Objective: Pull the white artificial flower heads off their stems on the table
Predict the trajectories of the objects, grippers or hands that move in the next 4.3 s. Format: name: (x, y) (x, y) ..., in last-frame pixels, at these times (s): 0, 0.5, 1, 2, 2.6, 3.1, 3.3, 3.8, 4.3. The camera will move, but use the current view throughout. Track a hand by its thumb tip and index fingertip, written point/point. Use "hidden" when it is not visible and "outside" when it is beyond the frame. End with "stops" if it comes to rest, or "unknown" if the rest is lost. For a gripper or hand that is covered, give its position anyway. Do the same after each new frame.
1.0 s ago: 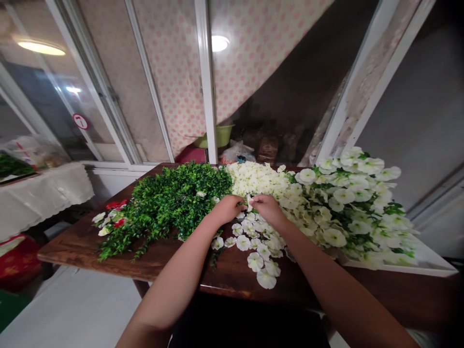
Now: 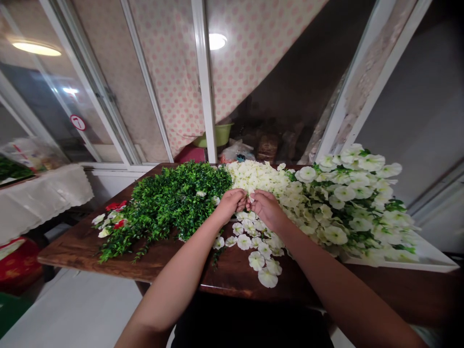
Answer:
white artificial flower head: (249, 196) (252, 195) (252, 195) (250, 193) (251, 193) (253, 191) (257, 193) (278, 176) (290, 170)
left hand: (247, 194)/(241, 202) (248, 187)/(243, 200) (249, 191)/(241, 201) (250, 191)/(244, 203) (249, 191)/(247, 203) (251, 191)/(251, 202) (245, 185)/(249, 197) (235, 183)/(238, 187) (238, 187)/(240, 192)
right hand: (250, 195)/(255, 199) (252, 193)/(254, 197) (251, 194)/(255, 199) (251, 196)/(253, 201) (250, 195)/(252, 201) (252, 194)/(254, 199) (256, 191)/(262, 196) (284, 172)/(287, 175) (298, 169)/(295, 165)

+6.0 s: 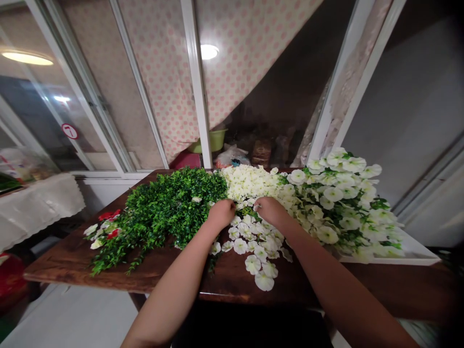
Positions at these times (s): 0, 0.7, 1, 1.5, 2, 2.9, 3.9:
white artificial flower head: (254, 205) (247, 201) (249, 199) (252, 198) (245, 199) (247, 199) hidden
left hand: (233, 209)/(236, 210) (246, 201)/(246, 208) (248, 202)/(246, 202) (245, 207)/(249, 205) (246, 201)/(246, 199) (247, 201)/(243, 198) (217, 187)/(218, 185)
right hand: (257, 209)/(255, 210) (246, 197)/(245, 202) (247, 199)/(245, 201) (252, 199)/(251, 203) (252, 190)/(250, 194) (250, 197)/(249, 195) (228, 232)/(223, 237)

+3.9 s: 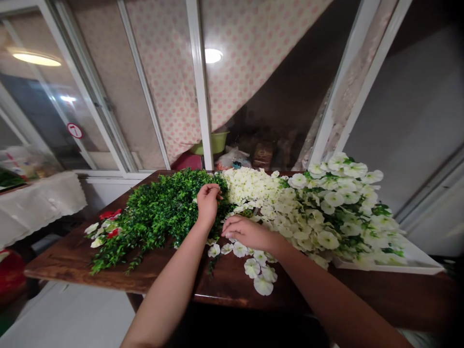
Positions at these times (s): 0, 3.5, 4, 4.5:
white artificial flower head: hidden (252, 196) (248, 200) (246, 203)
left hand: (218, 189)/(219, 187) (245, 197)/(231, 197) unknown
right hand: (228, 234)/(223, 239) (255, 187)/(252, 192) (249, 197)/(247, 196) (247, 200)/(247, 198)

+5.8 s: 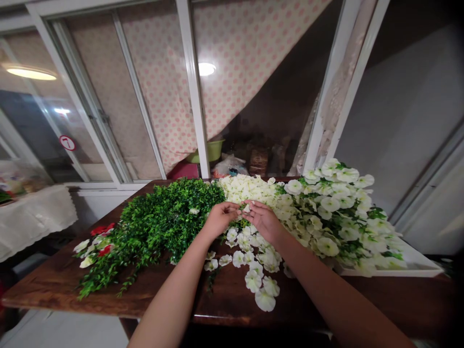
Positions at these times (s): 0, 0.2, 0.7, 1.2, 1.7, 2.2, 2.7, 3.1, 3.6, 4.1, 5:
left hand: (242, 213)/(241, 208) (236, 213)/(239, 207) (230, 216)/(236, 215) (240, 208)/(238, 215) (241, 209)/(235, 216) (240, 208)/(235, 217) (243, 210)/(237, 218) (243, 209)/(236, 216) (243, 208)/(238, 217) (241, 209)/(237, 217) (231, 199)/(233, 207)
right hand: (250, 205)/(247, 203) (250, 204)/(246, 203) (243, 211)/(244, 211) (240, 211)/(242, 215) (244, 211)/(246, 212) (245, 210)/(248, 214) (245, 214)/(247, 215) (244, 214)/(245, 216) (244, 212)/(245, 215) (243, 213)/(243, 217) (253, 202)/(259, 206)

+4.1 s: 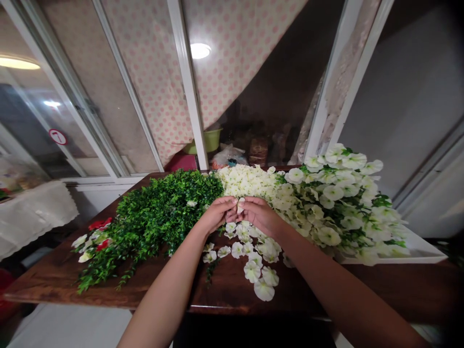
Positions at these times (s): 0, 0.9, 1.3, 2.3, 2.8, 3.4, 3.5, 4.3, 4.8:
white artificial flower head: (240, 205) (249, 197) hidden hidden hidden hidden hidden hidden hidden
left hand: (238, 201)/(234, 210) (228, 191)/(230, 199) (223, 190)/(229, 195) (220, 190)/(228, 197) (225, 194)/(230, 201) (234, 221)/(237, 215) (235, 222)/(236, 217) (234, 207)/(235, 201) (236, 200)/(239, 207)
right hand: (240, 206)/(240, 209) (251, 193)/(258, 198) (266, 179)/(268, 182) (274, 178)/(276, 176) (251, 197)/(248, 196) (258, 218)/(258, 221) (258, 217)/(258, 221) (249, 208)/(246, 199) (247, 204)/(248, 207)

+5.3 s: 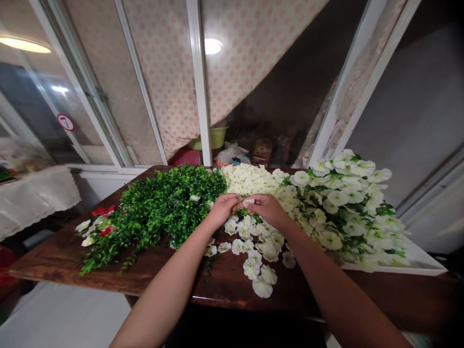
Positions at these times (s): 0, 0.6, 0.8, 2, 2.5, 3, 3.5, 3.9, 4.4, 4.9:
left hand: (241, 199)/(241, 207) (239, 202)/(233, 209) (238, 204)/(231, 211) (241, 204)/(234, 211) stops

